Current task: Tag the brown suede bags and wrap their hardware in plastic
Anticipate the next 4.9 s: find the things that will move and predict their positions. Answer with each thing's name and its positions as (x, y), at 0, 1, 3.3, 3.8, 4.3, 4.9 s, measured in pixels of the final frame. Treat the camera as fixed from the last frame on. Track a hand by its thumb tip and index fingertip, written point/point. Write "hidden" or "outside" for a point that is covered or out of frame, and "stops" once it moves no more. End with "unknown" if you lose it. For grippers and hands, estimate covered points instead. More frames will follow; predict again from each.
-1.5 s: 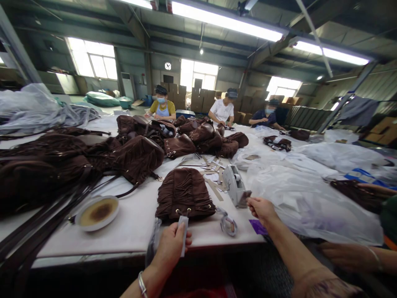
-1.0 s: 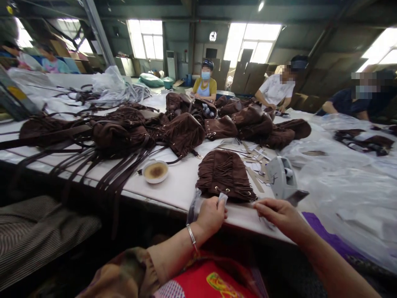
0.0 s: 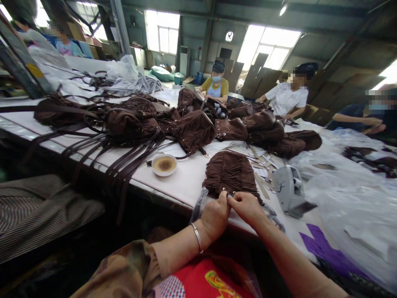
folded plastic-wrapped strap bundle: (226, 199) (229, 210) (230, 203) stops
left hand: (229, 203)/(225, 196) (232, 201)/(235, 203) (234, 210)/(228, 220) unknown
right hand: (229, 198)/(234, 208) (232, 200)/(235, 207) (311, 192)/(312, 196) unknown

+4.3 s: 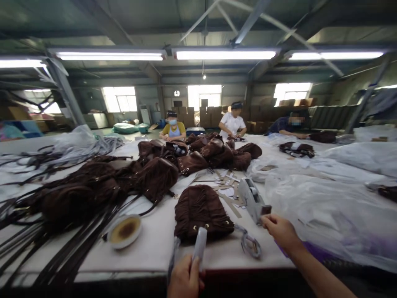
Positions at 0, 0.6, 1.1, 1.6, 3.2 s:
left hand: (200, 256)/(203, 274) (195, 265)/(199, 270) (193, 267)/(196, 255) (197, 261)/(201, 271) (186, 230)/(179, 240)
right hand: (263, 218)/(264, 225) (196, 255)/(202, 269) (196, 256)/(202, 269) (201, 261)/(205, 263) (225, 287)/outside

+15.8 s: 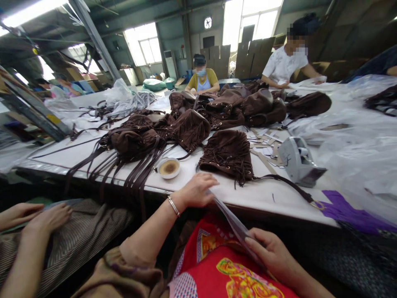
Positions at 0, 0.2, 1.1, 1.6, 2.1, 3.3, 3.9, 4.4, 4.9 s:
strap in long clear plastic sleeve: (233, 222) (230, 220) (224, 218) (236, 230) (236, 230) (237, 207) (248, 228) (229, 233) (242, 202)
left hand: (209, 185)/(213, 176) (213, 206)/(216, 208) (191, 204)/(185, 208) (223, 226)/(216, 228) (239, 242)/(234, 236) (238, 217)/(238, 201) (244, 240)/(237, 243) (193, 229)/(189, 227) (237, 220)/(239, 221)
right hand: (245, 239)/(249, 252) (241, 235)/(246, 246) (264, 237)/(268, 244) (253, 237)/(253, 241) (243, 235)/(245, 238) (237, 211)/(242, 225) (261, 197)/(261, 206) (274, 189)/(278, 195) (244, 193)/(242, 190)

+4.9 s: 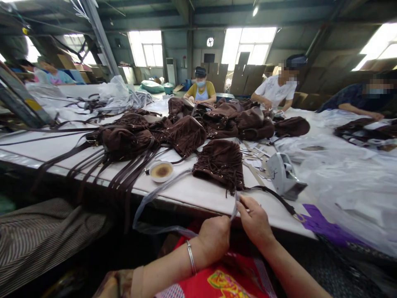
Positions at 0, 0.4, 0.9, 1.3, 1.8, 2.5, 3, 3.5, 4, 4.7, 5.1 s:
strap in long clear plastic sleeve: (234, 212) (229, 216) (221, 206) (222, 199) (228, 196) stops
left hand: (228, 230)/(230, 231) (225, 234)/(225, 231) (213, 207)/(214, 207) (221, 203)/(222, 200) (226, 205)/(221, 204) (222, 205)/(221, 205) (220, 202)/(219, 203) (217, 202)/(216, 204) (216, 203)/(216, 203) (216, 204)/(216, 205) (220, 206)/(219, 204)
right hand: (237, 202)/(235, 199) (228, 202)/(227, 207) (230, 203)/(222, 209) (225, 199)/(220, 197) (230, 204)/(228, 207) (226, 203)/(225, 204) (226, 201)/(224, 202) (225, 203)/(225, 205) (228, 204)/(227, 207) (231, 207)/(230, 211) (226, 205)/(223, 207)

